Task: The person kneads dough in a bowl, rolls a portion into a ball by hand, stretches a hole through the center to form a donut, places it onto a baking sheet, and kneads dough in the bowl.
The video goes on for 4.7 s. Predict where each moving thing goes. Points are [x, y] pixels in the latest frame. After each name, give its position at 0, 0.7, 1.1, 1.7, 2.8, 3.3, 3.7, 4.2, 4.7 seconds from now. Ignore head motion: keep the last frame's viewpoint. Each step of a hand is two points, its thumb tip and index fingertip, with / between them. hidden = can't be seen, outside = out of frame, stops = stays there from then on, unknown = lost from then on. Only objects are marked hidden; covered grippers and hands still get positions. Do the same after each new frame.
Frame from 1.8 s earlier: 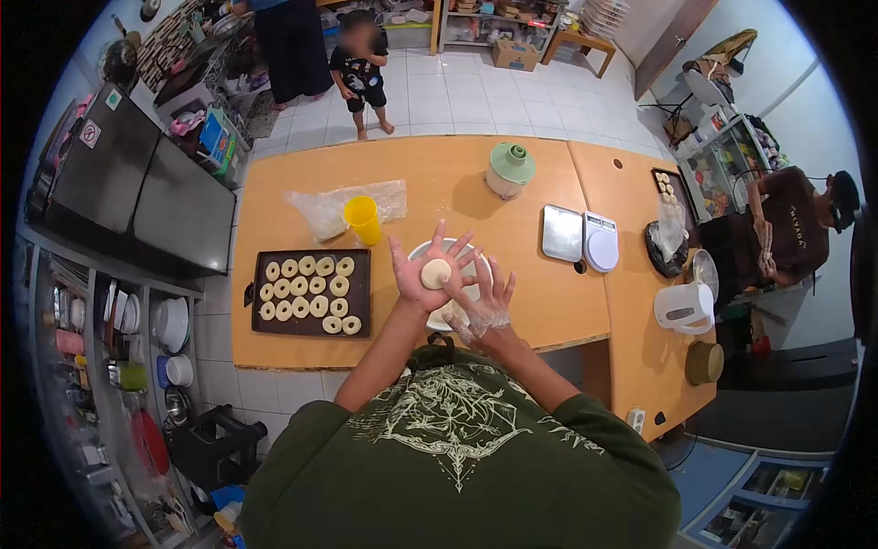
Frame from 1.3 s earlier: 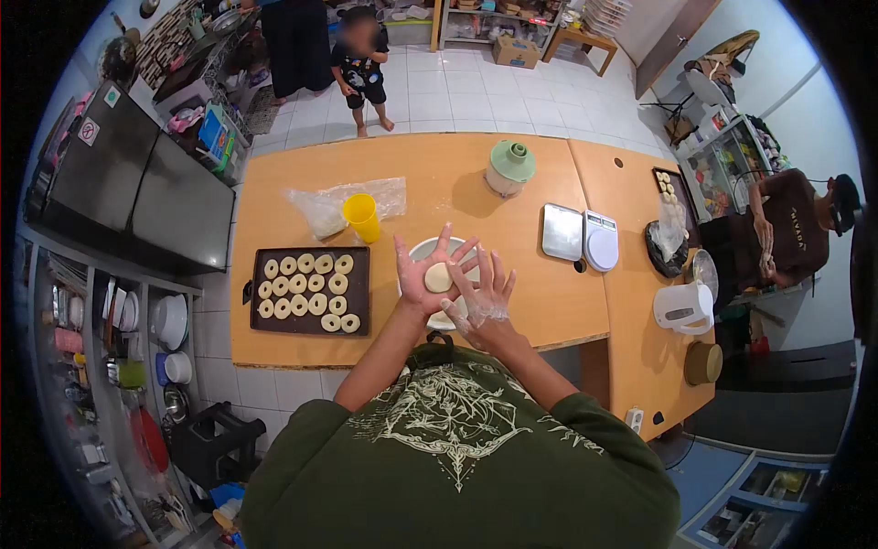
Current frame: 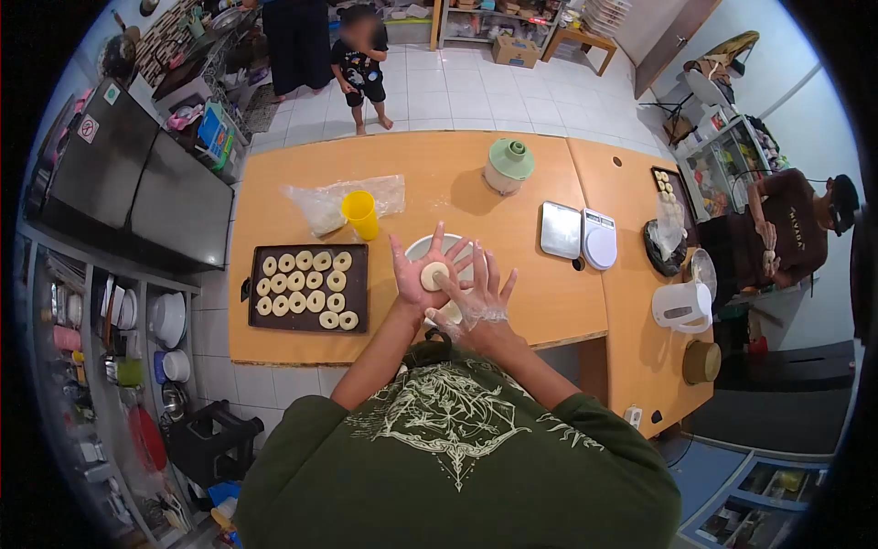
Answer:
left hand: [390, 234]/[446, 220] [389, 238]/[445, 226] [388, 236]/[444, 222] [394, 236]/[451, 223] [397, 242]/[457, 231] [414, 240]/[447, 240] [449, 273]/[441, 250] [445, 274]/[440, 251] [440, 270]/[441, 252]
right hand: [433, 309]/[441, 278] [428, 312]/[443, 278] [428, 310]/[441, 275] [430, 314]/[445, 279] [448, 294]/[451, 268] [450, 280]/[454, 268] [456, 270]/[461, 255] [458, 272]/[462, 258] [463, 272]/[462, 261]

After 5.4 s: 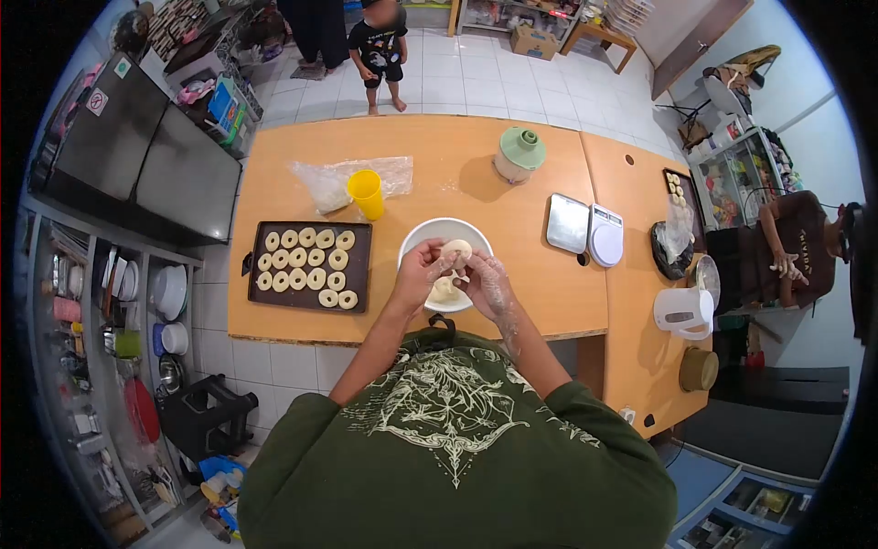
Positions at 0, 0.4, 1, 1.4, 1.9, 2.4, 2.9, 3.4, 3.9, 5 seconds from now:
right hand: [466, 254]/[460, 250] [474, 250]/[464, 248] [479, 246]/[473, 248] [476, 247]/[475, 249] [475, 248]/[474, 250] [467, 255]/[462, 248] [482, 248]/[478, 245] [479, 251]/[476, 248] [479, 248]/[477, 245] [478, 245]/[476, 239]

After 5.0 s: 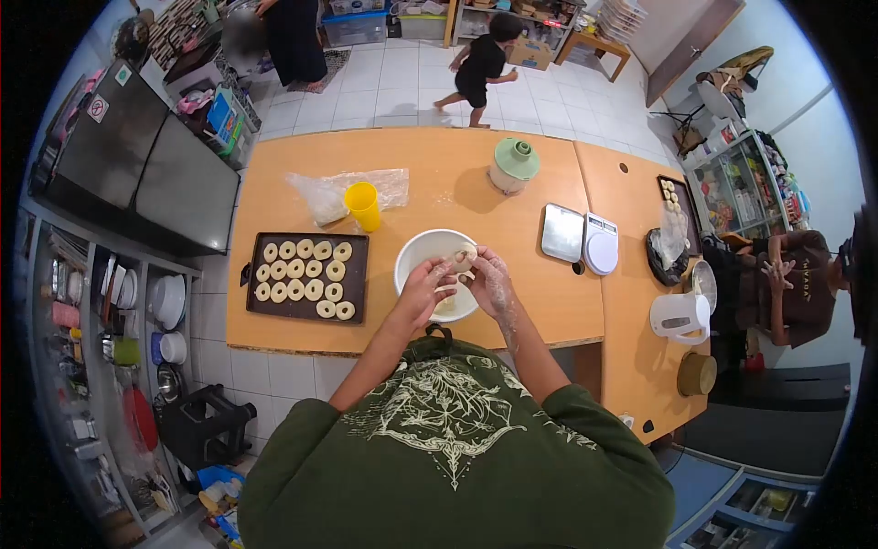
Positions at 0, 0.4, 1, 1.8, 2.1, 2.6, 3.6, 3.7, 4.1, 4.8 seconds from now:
small round piece of donut dough: [464, 257] [458, 260] [452, 262] [447, 263] [451, 263] [449, 264] [443, 267] [444, 268] [445, 268] [436, 266]
left hand: [444, 262]/[447, 256] [443, 258]/[448, 256] [442, 256]/[443, 250] [443, 261]/[441, 246] [447, 265]/[445, 253] [445, 262]/[448, 260] [436, 259]/[440, 257] [435, 260]/[439, 258] [435, 260]/[440, 261] [422, 262]/[427, 259]
right hand: [472, 255]/[470, 250] [467, 259]/[460, 252] [464, 255]/[461, 254] [457, 260]/[456, 263] [464, 256]/[460, 259] [460, 258]/[459, 263] [462, 256]/[460, 258] [463, 256]/[460, 258] [457, 255]/[457, 258] [446, 256]/[443, 257]

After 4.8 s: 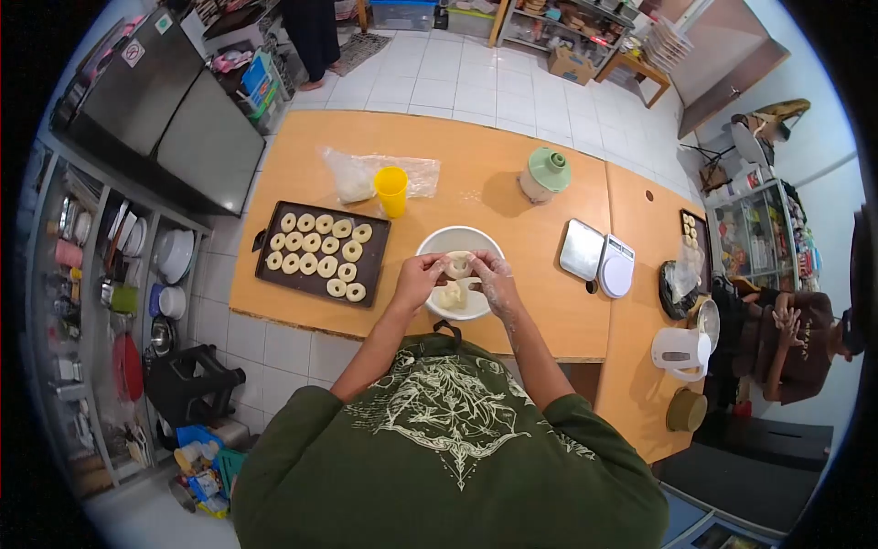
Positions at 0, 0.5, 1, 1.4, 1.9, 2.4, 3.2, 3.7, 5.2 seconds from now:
small round piece of donut dough: [458, 264] [439, 262] [400, 267] [370, 281] [326, 287] [307, 279] [314, 283] stops
left hand: [445, 257]/[450, 255] [425, 256]/[431, 254] [385, 263]/[392, 259] [357, 284]/[357, 278] [313, 288]/[312, 283] [300, 279]/[298, 273] [303, 283]/[302, 280] [301, 288]/[299, 281] [361, 240]/[372, 235]
right hand: [470, 255]/[467, 255] [450, 251]/[447, 252] [408, 256]/[406, 257] [374, 269]/[374, 272] [326, 273]/[327, 275] [308, 271]/[310, 271] [318, 277]/[321, 275] [320, 278]/[323, 274] [430, 234]/[421, 237]

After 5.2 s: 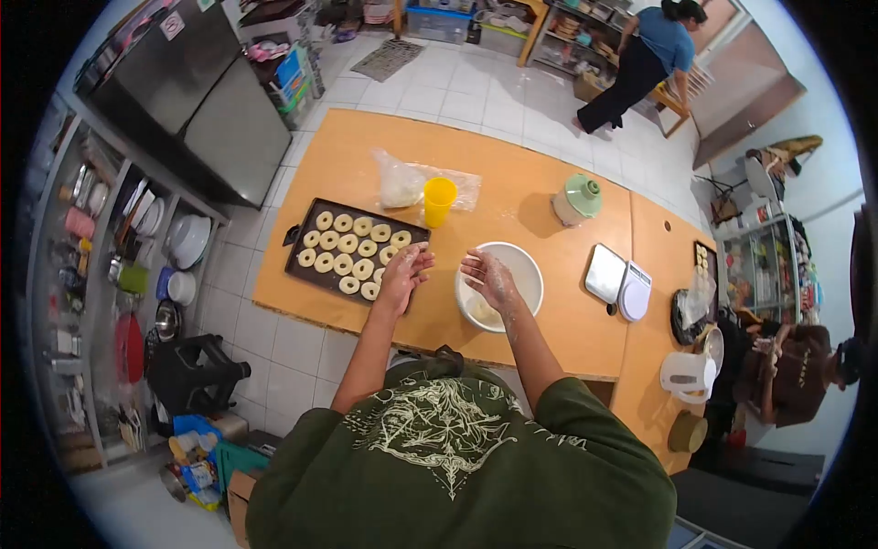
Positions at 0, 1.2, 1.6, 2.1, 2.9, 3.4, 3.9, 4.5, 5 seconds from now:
rough lump of pale dough: [481, 310] [490, 302] [508, 278] [492, 290] [476, 281] [509, 285] [497, 286] [482, 295] [501, 284]
left hand: [415, 247]/[425, 243] [469, 262]/[467, 253] stops
right hand: [480, 248]/[469, 250] [473, 311]/[485, 288] [490, 278]/[495, 263] [478, 292]/[490, 268] [476, 286]/[483, 278] [501, 295]/[498, 279] [483, 291]/[489, 272] [474, 292]/[477, 292] [484, 297]/[491, 271]

